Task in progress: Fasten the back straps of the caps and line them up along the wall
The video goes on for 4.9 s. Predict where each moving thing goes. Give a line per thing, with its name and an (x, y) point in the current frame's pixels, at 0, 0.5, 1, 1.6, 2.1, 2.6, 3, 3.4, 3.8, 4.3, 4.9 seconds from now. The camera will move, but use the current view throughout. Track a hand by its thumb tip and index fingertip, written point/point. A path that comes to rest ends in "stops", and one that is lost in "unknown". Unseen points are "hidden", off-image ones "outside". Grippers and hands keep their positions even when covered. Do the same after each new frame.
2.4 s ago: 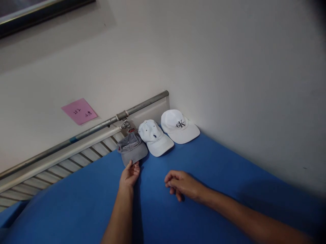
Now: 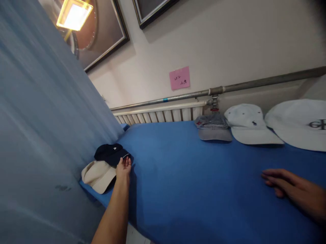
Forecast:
dark navy cap: (113, 155) (176, 131) (208, 166) (200, 165) (193, 168) (183, 164) (182, 164) (182, 162) (183, 162) stops
left hand: (123, 156)/(125, 155) (162, 156)/(160, 150) (173, 151)/(174, 151) (201, 176)/(198, 178) (173, 165)/(176, 164) (187, 166)/(187, 166) (186, 170)/(188, 171) (185, 170)/(189, 169) (186, 170)/(188, 169) (185, 166)/(185, 169) (187, 171)/(186, 171)
right hand: (269, 176)/(262, 175) (272, 176)/(264, 173) (249, 180)/(238, 165) (249, 174)/(240, 168) (250, 207)/(225, 191) (208, 154)/(207, 157) (204, 160)/(200, 163) (209, 159)/(206, 159) (217, 152)/(212, 155) (194, 169)/(195, 171) (193, 171)/(195, 171)

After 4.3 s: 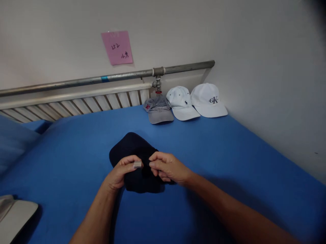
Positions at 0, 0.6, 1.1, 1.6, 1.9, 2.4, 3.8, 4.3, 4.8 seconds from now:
left hand: (139, 164)/(140, 166) (143, 168)/(142, 167) (143, 168)/(142, 169) (144, 169)/(143, 170) (145, 169)/(144, 169) (145, 167)/(145, 165) (147, 177)/(144, 174) (148, 175)/(144, 173) (136, 180)/(138, 175)
right hand: (149, 163)/(151, 165) (149, 166)/(150, 164) (149, 168)/(150, 165) (150, 169)/(151, 167) (149, 168)/(150, 166) (155, 171)/(151, 164) (153, 176)/(149, 169) (154, 172)/(151, 166) (151, 176)/(149, 169)

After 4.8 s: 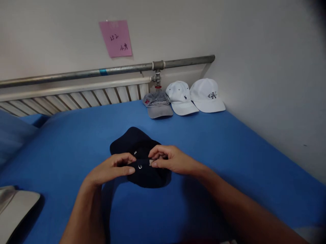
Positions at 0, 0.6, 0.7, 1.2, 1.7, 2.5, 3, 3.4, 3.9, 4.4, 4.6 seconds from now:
left hand: (137, 169)/(139, 165) (137, 170)/(138, 170) (138, 170)/(138, 171) (138, 165)/(144, 158) (138, 164)/(142, 153) (144, 165)/(144, 156) stops
right hand: (151, 166)/(149, 160) (146, 166)/(147, 167) (147, 165)/(147, 166) (147, 164)/(149, 166) (148, 160)/(152, 164) (151, 168)/(156, 172) (151, 173)/(156, 176) (150, 170)/(153, 174) (145, 167)/(150, 167) (150, 166)/(150, 163) (149, 165)/(152, 165)

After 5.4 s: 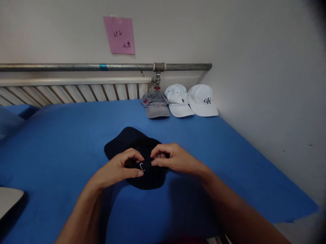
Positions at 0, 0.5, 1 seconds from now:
left hand: (143, 172)/(144, 163) (143, 172)/(145, 168) (145, 172)/(145, 171)
right hand: (151, 163)/(152, 160) (153, 170)/(153, 171) (150, 167)/(151, 169)

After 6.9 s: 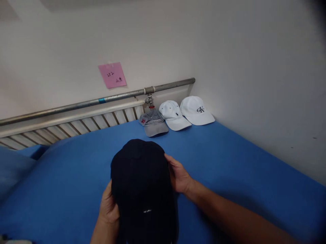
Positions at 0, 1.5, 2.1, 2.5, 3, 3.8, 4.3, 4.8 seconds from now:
dark navy cap: (143, 190) (147, 190) (150, 190) (153, 179) (152, 176) (123, 150) (128, 129) (130, 126)
right hand: (162, 155)/(153, 160) (165, 150)/(157, 159) (160, 159)/(160, 161) (163, 156)/(161, 156) (165, 154)/(164, 154) (165, 147)/(164, 149) (162, 148)/(161, 151) (162, 150)/(160, 152)

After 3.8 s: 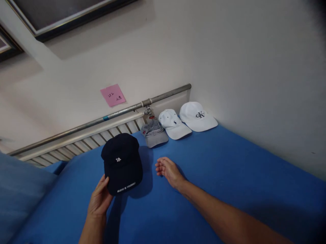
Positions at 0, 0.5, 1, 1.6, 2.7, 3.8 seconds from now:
dark navy cap: (122, 163) (129, 141) (132, 138) stops
beige cap: hidden hidden hidden hidden outside (134, 194)
left hand: (110, 180)/(108, 169) (122, 151)/(120, 146) (127, 146)/(125, 141) (126, 152)/(123, 148) outside (127, 179)/(128, 170)
right hand: (160, 159)/(159, 160) (158, 160)/(157, 162) (157, 161)/(156, 164) (157, 164)/(155, 164) (152, 172)/(152, 170) (157, 182)/(160, 182)

